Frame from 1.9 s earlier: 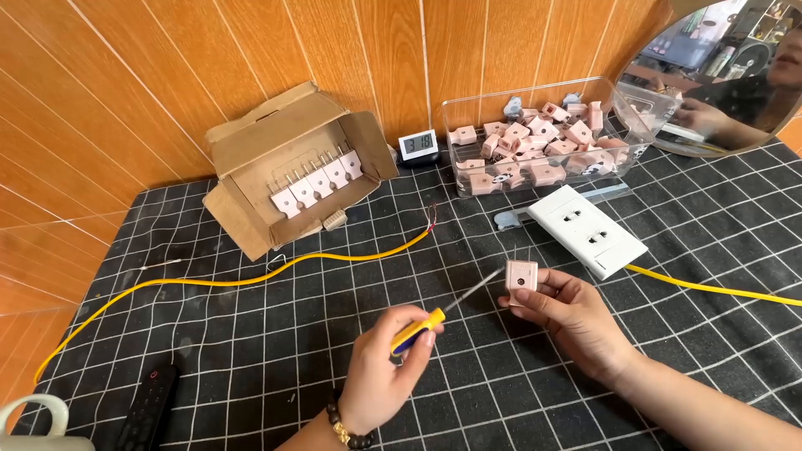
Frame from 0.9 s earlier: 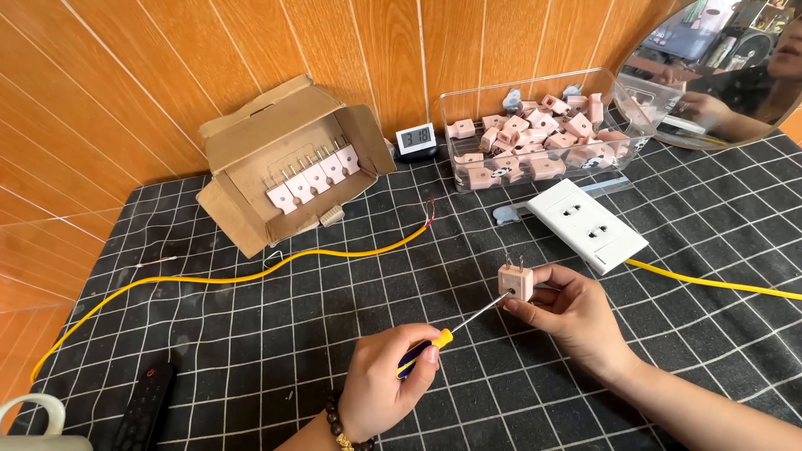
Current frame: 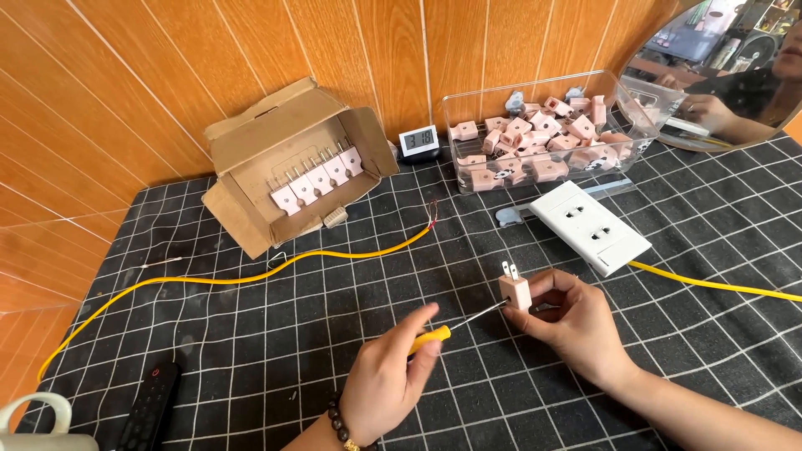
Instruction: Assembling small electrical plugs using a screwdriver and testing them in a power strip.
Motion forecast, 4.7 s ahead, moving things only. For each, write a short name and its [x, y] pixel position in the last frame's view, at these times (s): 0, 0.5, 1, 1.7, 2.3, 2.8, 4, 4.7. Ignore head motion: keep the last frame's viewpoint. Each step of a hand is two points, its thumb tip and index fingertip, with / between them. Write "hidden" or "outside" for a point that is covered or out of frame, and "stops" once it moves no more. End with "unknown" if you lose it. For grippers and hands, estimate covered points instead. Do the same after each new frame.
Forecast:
left hand: [435, 346]/[431, 307] [434, 337]/[442, 320] [431, 338]/[445, 332] [427, 333]/[431, 315] [435, 343]/[447, 338] [438, 344]/[445, 334] [430, 344]/[443, 351] [438, 345]/[449, 321]

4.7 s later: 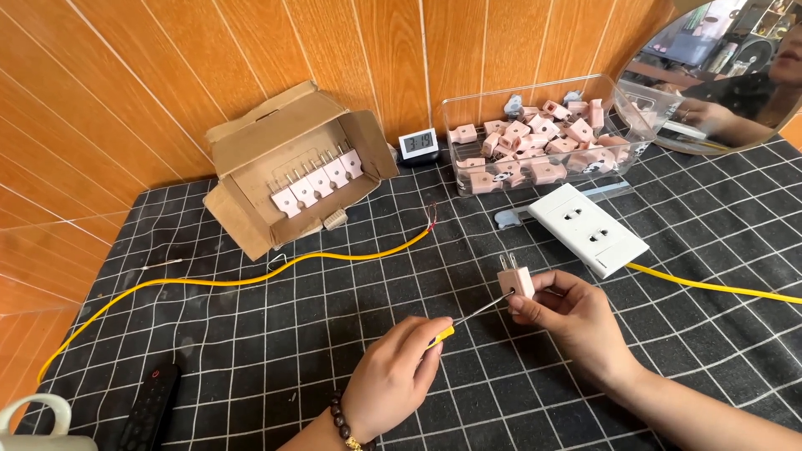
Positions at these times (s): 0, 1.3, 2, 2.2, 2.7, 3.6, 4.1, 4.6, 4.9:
yellow and blue screwdriver: [444, 333] [448, 341] [446, 344] [444, 349] [443, 344] [444, 350] [435, 354] [461, 348] [454, 345]
pink two-pin plug: [515, 283] [522, 283] [520, 284] [517, 286] [515, 294] [510, 311] [511, 301] [519, 309] [510, 305]
left hand: [437, 346]/[448, 322] [436, 344]/[460, 339] [450, 354]/[456, 332] [449, 360]/[452, 337] [447, 355]/[456, 343] [447, 363]/[450, 344] [457, 354]/[467, 353] [451, 355]/[471, 365] [444, 345]/[466, 360]
right hand: [517, 303]/[519, 291] [519, 307]/[526, 291] [518, 309]/[527, 296] [516, 311]/[523, 296] [512, 316]/[522, 303] [505, 334]/[523, 322] [509, 324]/[523, 305] [513, 330]/[534, 316] [508, 326]/[522, 310]

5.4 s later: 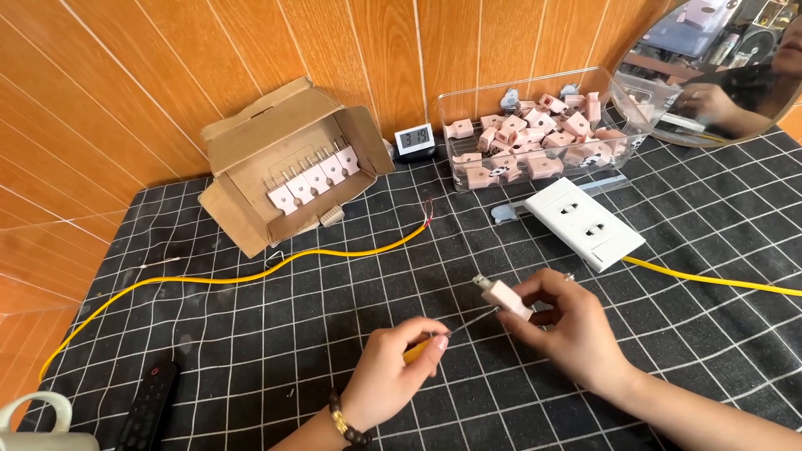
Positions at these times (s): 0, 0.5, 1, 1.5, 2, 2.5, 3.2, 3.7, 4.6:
pink two-pin plug: [506, 298] [513, 280] [513, 280] [522, 281] [424, 270] hidden hidden hidden hidden
left hand: [445, 342]/[449, 335] [443, 346]/[435, 338] [432, 339]/[444, 330] [438, 337]/[439, 325] [427, 258]/[420, 287] [285, 197]/[281, 198] [268, 193]/[275, 197] [257, 186]/[269, 187] [257, 179]/[268, 179]
right hand: [503, 317]/[512, 304] [515, 304]/[516, 289] [515, 301]/[514, 289] [512, 303]/[514, 281] [497, 341]/[491, 307] [500, 348]/[495, 333] [500, 351]/[495, 343] stops

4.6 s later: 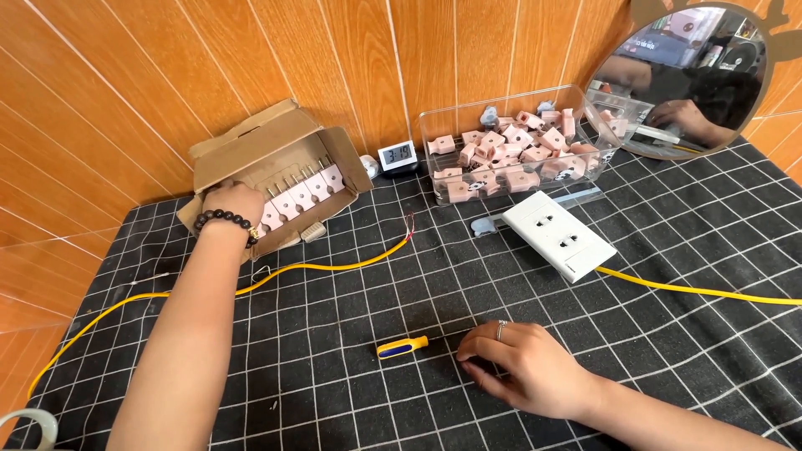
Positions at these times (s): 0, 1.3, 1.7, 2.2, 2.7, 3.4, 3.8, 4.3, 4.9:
yellow and blue screwdriver: [410, 345] [410, 345] [410, 345] [403, 339] [393, 309] [416, 335] [421, 349] [443, 361] [418, 339]
pink two-pin plug: hidden hidden hidden [482, 317] [477, 286] [509, 297] [509, 312] [509, 312] [502, 294]
left hand: [242, 196]/[254, 196] [440, 157]/[446, 155] [481, 191]/[468, 193] [433, 355]/[427, 335] [390, 317]/[394, 298] [412, 346]/[414, 321] [410, 353]/[422, 335] [429, 365]/[432, 345] [415, 352]/[421, 324]
right hand: [465, 367]/[461, 357] [469, 356]/[464, 351] [492, 297]/[461, 288] [496, 290]/[472, 297] [494, 293]/[475, 261] [514, 265]/[465, 271] [513, 277]/[459, 291] [522, 294]/[488, 299] [503, 285]/[478, 284]

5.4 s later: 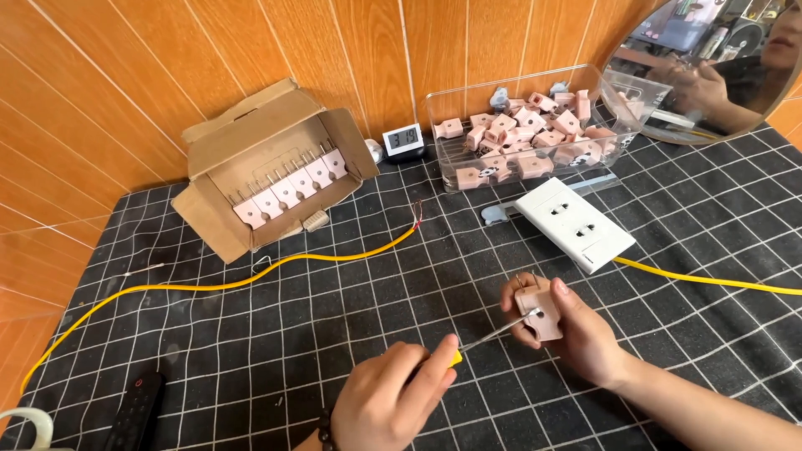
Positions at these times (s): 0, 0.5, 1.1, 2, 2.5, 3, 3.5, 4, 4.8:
yellow and blue screwdriver: [455, 357] [456, 359] [451, 349] [439, 344] [432, 339] [426, 330] stops
pink two-pin plug: [539, 312] [530, 310] [537, 306] [534, 302] [524, 301] [520, 299] [516, 304] stops
left hand: [450, 371]/[454, 340] [423, 362]/[456, 341] [445, 353]/[463, 349] [417, 336]/[437, 313] [415, 325]/[431, 302] [423, 338]/[428, 299] [415, 331]/[424, 305] [407, 327]/[426, 320] [410, 326]/[425, 316]
right hand: [555, 279]/[527, 323] [543, 289]/[509, 315] [541, 316]/[523, 298] [539, 308]/[520, 301] [526, 303]/[511, 307] [520, 305]/[508, 309] [517, 309]/[503, 320] [513, 306]/[500, 316] [510, 305]/[496, 309]

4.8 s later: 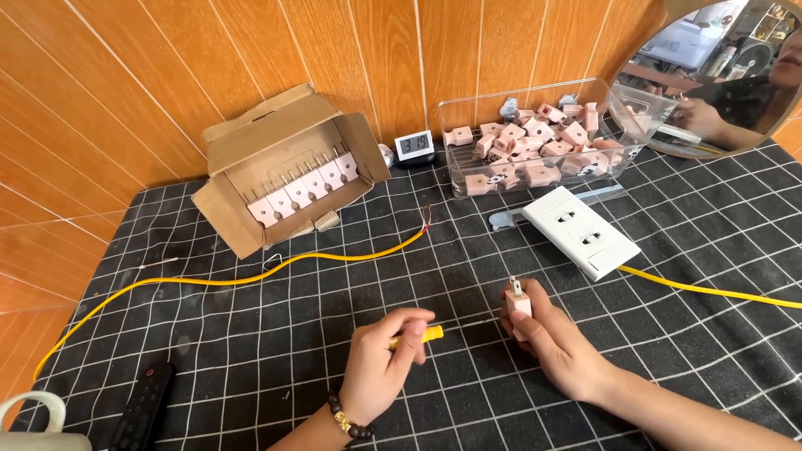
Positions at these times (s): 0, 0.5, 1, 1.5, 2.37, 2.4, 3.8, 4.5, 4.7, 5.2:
pink two-pin plug: [518, 307] [517, 295] [515, 291] [523, 298] [512, 301] [512, 301] [525, 289] [523, 279] stops
pink plug casing half: hidden hidden hidden hidden hidden hidden hidden [569, 256] [546, 262] hidden
left hand: [419, 326]/[433, 318] [438, 332]/[434, 314] [433, 330]/[435, 308] [437, 334]/[439, 313] [435, 335]/[437, 320] [437, 335]/[438, 320] [428, 333]/[435, 315] [430, 334]/[437, 314] stops
right hand: [518, 310]/[503, 313] [513, 308]/[503, 296] [512, 298]/[499, 279] [520, 292]/[511, 289] [513, 301]/[492, 278] [512, 302]/[492, 279] [518, 295]/[512, 279] [561, 259]/[542, 236] [535, 270]/[539, 234] [529, 281]/[526, 254]

